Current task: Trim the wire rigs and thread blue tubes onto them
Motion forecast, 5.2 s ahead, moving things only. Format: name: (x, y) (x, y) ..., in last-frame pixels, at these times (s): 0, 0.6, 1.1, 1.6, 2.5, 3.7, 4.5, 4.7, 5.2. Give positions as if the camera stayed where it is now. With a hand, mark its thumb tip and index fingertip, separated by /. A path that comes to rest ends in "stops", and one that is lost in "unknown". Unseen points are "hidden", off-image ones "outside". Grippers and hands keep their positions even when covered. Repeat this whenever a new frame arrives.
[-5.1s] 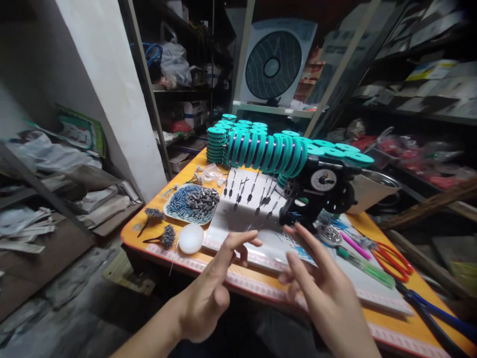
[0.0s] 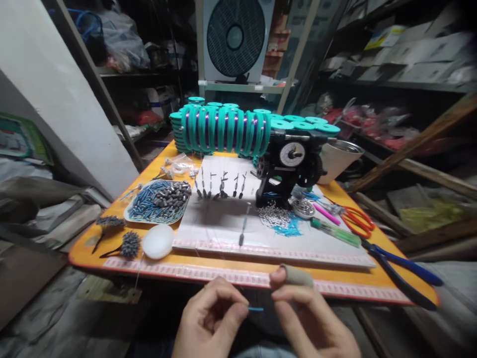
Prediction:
green lighter: (336, 233) (355, 294) (312, 352) (304, 352) (331, 238) stops
small blue tube: (255, 309) (282, 328) (289, 338) (286, 337) hidden (252, 322) (253, 323) (258, 324) (267, 326)
wire rig with gray sinker: (241, 239) (244, 229) (244, 232) (240, 234) (250, 242) (240, 234) (248, 237) (232, 228) (232, 229)
left hand: (247, 300)/(245, 313) (266, 325)/(274, 323) (272, 329)/(283, 336) (276, 333)/(281, 336) (261, 324)/(261, 332) (246, 311)/(244, 323) (246, 313)/(246, 323) (251, 318)/(251, 324) (250, 323)/(258, 325)

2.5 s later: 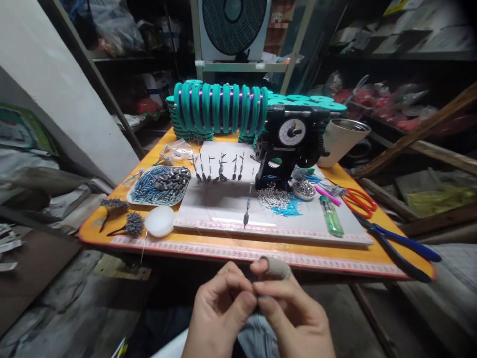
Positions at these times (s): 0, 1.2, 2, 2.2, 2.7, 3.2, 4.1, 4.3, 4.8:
small blue tube: hidden (246, 288) (248, 289) (252, 290) (261, 292) (256, 296) (255, 293) (254, 292) (256, 286)
wire rig with gray sinker: (246, 219) (237, 212) (245, 216) (229, 208) (230, 209) (231, 209) (241, 212) (228, 207) (229, 209)
left hand: (254, 288)/(255, 296) (241, 279)/(239, 289) (241, 280)/(241, 289) (246, 285)/(246, 290) (245, 289)/(253, 291) (241, 290)/(249, 300) (253, 299)/(258, 286) (242, 292)/(245, 292) (243, 295)/(250, 299)

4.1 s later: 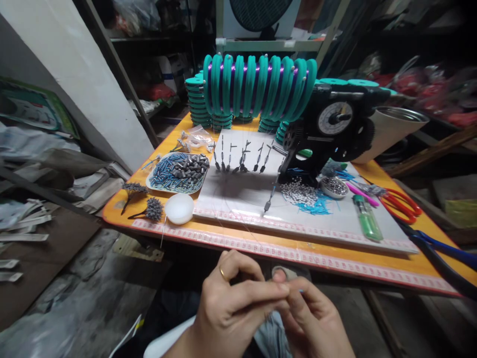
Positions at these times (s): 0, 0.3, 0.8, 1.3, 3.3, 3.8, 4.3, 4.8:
small blue tube: (283, 293) (283, 292) (285, 286) (287, 280) (283, 292) (287, 295) (273, 266) hidden
wire rig with gray sinker: (268, 206) (253, 199) (254, 201) (256, 196) (268, 207) (266, 207) (261, 199) (236, 187)
left hand: (282, 299)/(291, 287) (268, 290)/(274, 291) (270, 293)/(280, 299) (270, 277)/(286, 277) (276, 288)/(280, 293) (282, 298)/(282, 288) (265, 266)/(269, 270) (240, 213)/(240, 218)
right hand: (284, 290)/(280, 296) (283, 290)/(286, 291) (280, 299)/(283, 295) (318, 245)/(309, 235) unknown

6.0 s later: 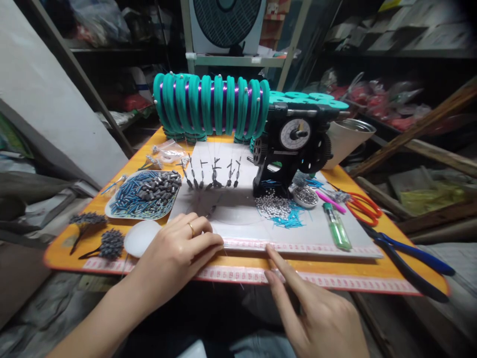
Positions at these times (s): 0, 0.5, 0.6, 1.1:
left hand: (219, 244)/(222, 245) (216, 244)/(220, 245) (216, 245)/(220, 245) (208, 244)/(213, 245)

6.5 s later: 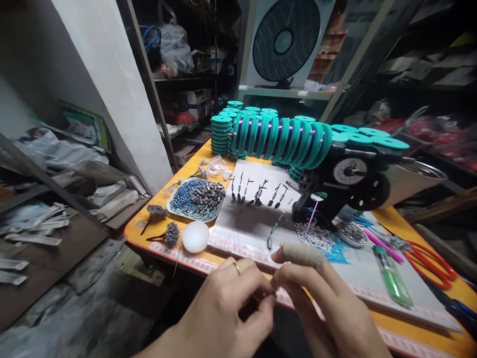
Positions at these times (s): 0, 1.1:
wire rig with gray sinker: (270, 242) (284, 252)
left hand: (269, 296)/(276, 311) (274, 313)/(283, 326)
right hand: (291, 286)/(275, 283) (305, 335)/(286, 328)

